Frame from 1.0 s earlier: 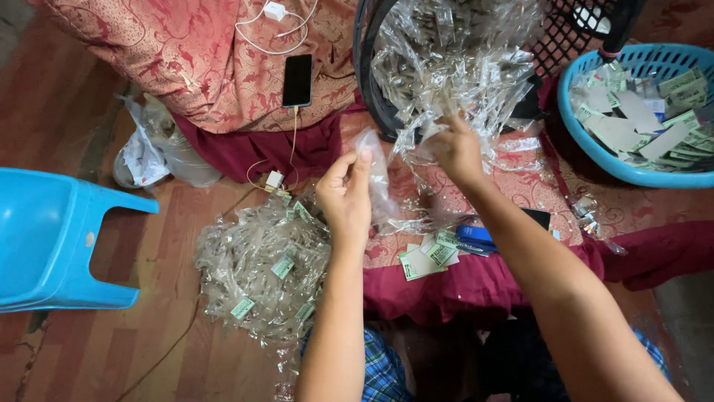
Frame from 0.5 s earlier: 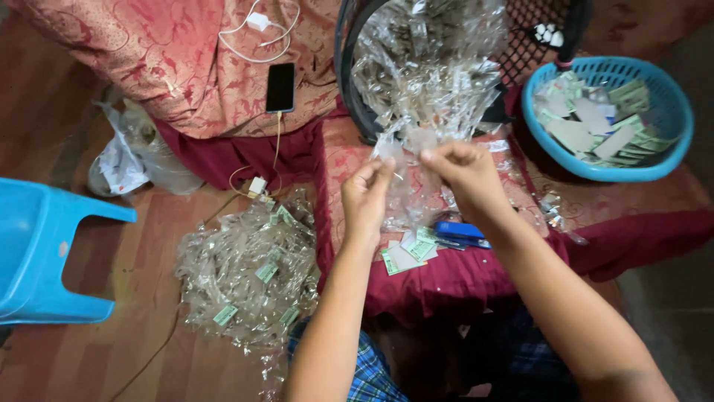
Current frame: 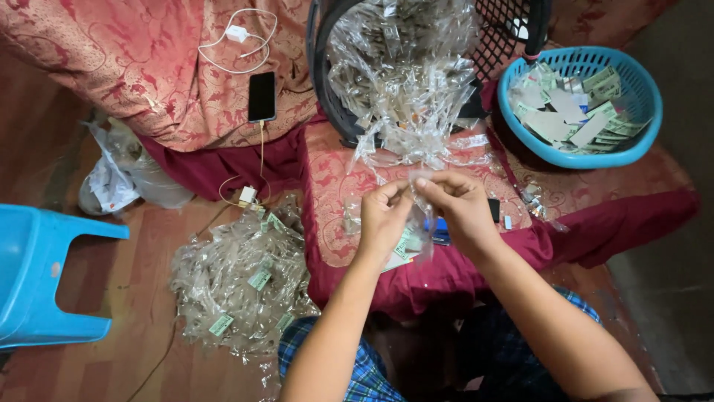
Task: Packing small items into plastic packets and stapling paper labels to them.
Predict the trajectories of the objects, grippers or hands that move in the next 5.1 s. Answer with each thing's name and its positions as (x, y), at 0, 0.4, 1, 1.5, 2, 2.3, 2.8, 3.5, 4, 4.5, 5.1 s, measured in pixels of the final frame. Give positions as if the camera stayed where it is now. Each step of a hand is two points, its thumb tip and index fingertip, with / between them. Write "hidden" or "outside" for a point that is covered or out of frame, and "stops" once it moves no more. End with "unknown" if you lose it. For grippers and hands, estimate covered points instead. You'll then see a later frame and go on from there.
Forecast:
blue stapler: (440, 229) (440, 229) (440, 229) (440, 229) (440, 229) (440, 229) (440, 229) (440, 229) (426, 228) (481, 153) (455, 177)
clear plastic packet: (417, 214) (415, 206) (486, 207) (498, 168) (474, 177) (433, 203) (416, 208) (413, 214) (394, 210) (418, 223) (434, 223)
clear plastic packet: (422, 214) (419, 206) (488, 207) (499, 168) (475, 177) (436, 204) (418, 209) (414, 214) (395, 211) (418, 223) (434, 223)
paper label with clear packet attached: (353, 217) (353, 217) (353, 217) (354, 221) (386, 172) (410, 167) (401, 173) (414, 177) (385, 170) (426, 192) (439, 201)
left hand: (416, 184)/(422, 187) (416, 183)/(421, 188) (467, 234)/(469, 225) (405, 219)/(410, 207) (379, 188)/(380, 187) (413, 186)/(413, 191) (389, 178)/(398, 173) (412, 183)/(415, 183) (383, 180)/(374, 206) (419, 205)/(408, 219) (434, 212)/(422, 226)
right hand: (412, 182)/(414, 175) (420, 180)/(419, 173) (492, 138)/(485, 148) (518, 125)/(516, 124) (477, 143)/(476, 141) (427, 163)/(425, 156) (413, 177)/(417, 167) (413, 183)/(417, 182) (437, 230)/(437, 220) (469, 145)/(468, 135) (479, 144)/(449, 178)

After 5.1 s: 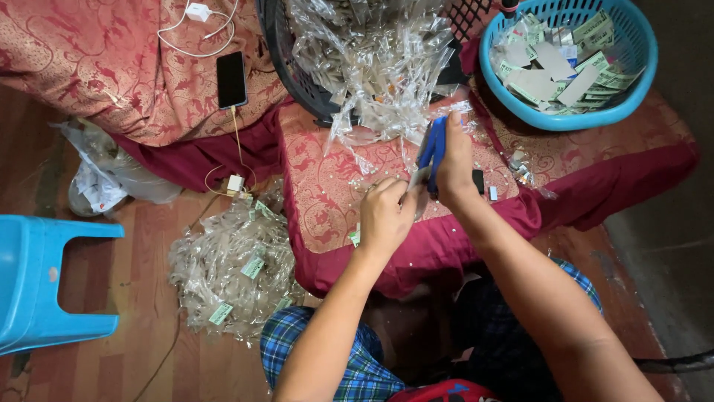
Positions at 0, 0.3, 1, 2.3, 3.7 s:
blue stapler: (433, 151) (435, 144) (425, 215) stops
clear plastic packet: (415, 201) (402, 195) (386, 190) (383, 197) (383, 197)
clear plastic packet: (416, 201) (404, 195) (389, 190) hidden hidden
paper label with clear packet attached: (417, 179) (407, 168) (326, 200) hidden hidden
left hand: (415, 189)/(403, 204) (393, 183)/(392, 192) (402, 205)/(389, 193) (362, 178)/(356, 166) (365, 178)/(367, 143)
right hand: (458, 112)/(430, 151) (454, 100)/(430, 141) (441, 135)/(444, 138) (427, 152)/(439, 139) (429, 147)/(426, 162)

